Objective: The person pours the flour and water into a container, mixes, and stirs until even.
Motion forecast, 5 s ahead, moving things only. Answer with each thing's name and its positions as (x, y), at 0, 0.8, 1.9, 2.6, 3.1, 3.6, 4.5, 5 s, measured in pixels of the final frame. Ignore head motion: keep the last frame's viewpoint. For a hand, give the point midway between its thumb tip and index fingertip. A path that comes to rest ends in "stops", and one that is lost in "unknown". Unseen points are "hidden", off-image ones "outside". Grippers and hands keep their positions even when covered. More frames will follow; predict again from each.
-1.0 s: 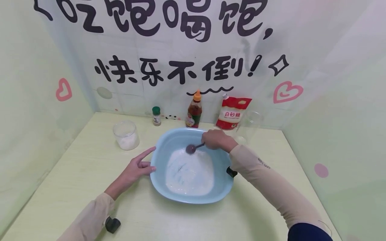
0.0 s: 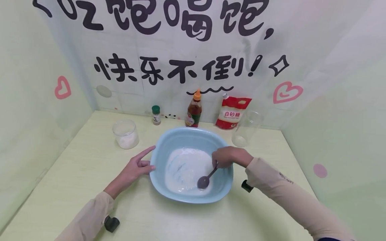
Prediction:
dark brown spoon: (207, 177) (186, 156) (205, 150) (178, 167) (208, 177) (202, 147) (181, 178) (206, 180)
right hand: (217, 169) (196, 155) (210, 151) (189, 164) (217, 167) (211, 146) (192, 174) (216, 171)

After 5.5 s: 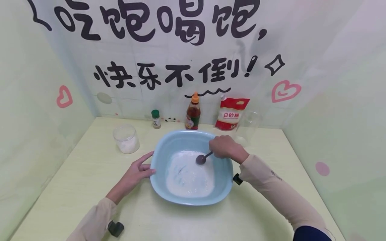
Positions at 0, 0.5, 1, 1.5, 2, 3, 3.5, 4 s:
dark brown spoon: (205, 157) (182, 157) (179, 177) (201, 185) (203, 152) (206, 182) (196, 151) (183, 182)
right hand: (214, 155) (192, 157) (190, 174) (210, 176) (211, 151) (216, 173) (206, 152) (194, 177)

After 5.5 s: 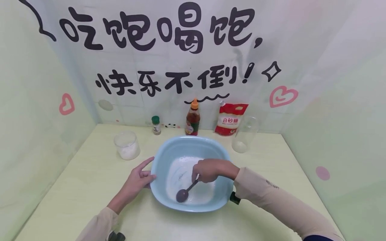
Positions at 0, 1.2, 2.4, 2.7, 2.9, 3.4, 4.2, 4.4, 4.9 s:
dark brown spoon: (188, 190) (185, 189) (183, 188) (206, 184) (210, 167) (177, 168) (205, 160) (192, 157) (188, 188)
right hand: (199, 184) (195, 182) (193, 181) (214, 175) (217, 161) (187, 167) (215, 156) (201, 157) (200, 181)

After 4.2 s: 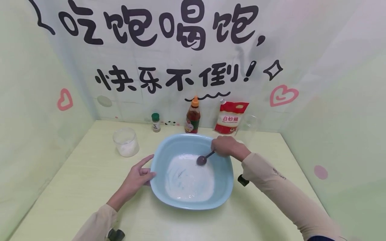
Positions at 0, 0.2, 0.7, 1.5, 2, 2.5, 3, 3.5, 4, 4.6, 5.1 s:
dark brown spoon: (206, 158) (192, 156) (188, 186) (186, 155) (196, 180) (188, 181) (180, 182) (215, 167) (188, 152) (200, 186) (209, 154)
right hand: (215, 154) (202, 155) (200, 179) (195, 158) (207, 175) unknown

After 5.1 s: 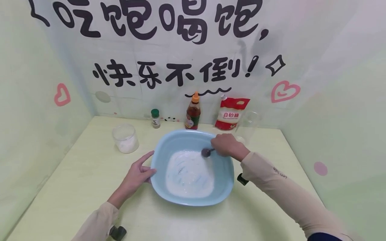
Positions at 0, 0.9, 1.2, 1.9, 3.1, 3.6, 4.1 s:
dark brown spoon: (209, 151) (200, 182) (209, 157) (178, 162) (185, 157) (202, 183) (205, 150)
right hand: (215, 153) (211, 175) (217, 154) (189, 164) (195, 156) (212, 174) (213, 149)

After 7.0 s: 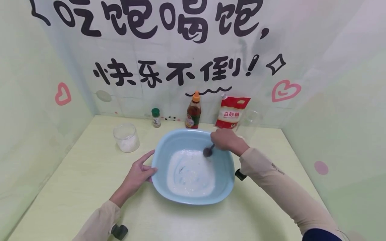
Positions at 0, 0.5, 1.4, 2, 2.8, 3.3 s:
dark brown spoon: (210, 149) (180, 166) (198, 152) (185, 178) (188, 157) (187, 182)
right hand: (215, 148) (190, 162) (207, 148) (196, 171) (198, 154) (199, 176)

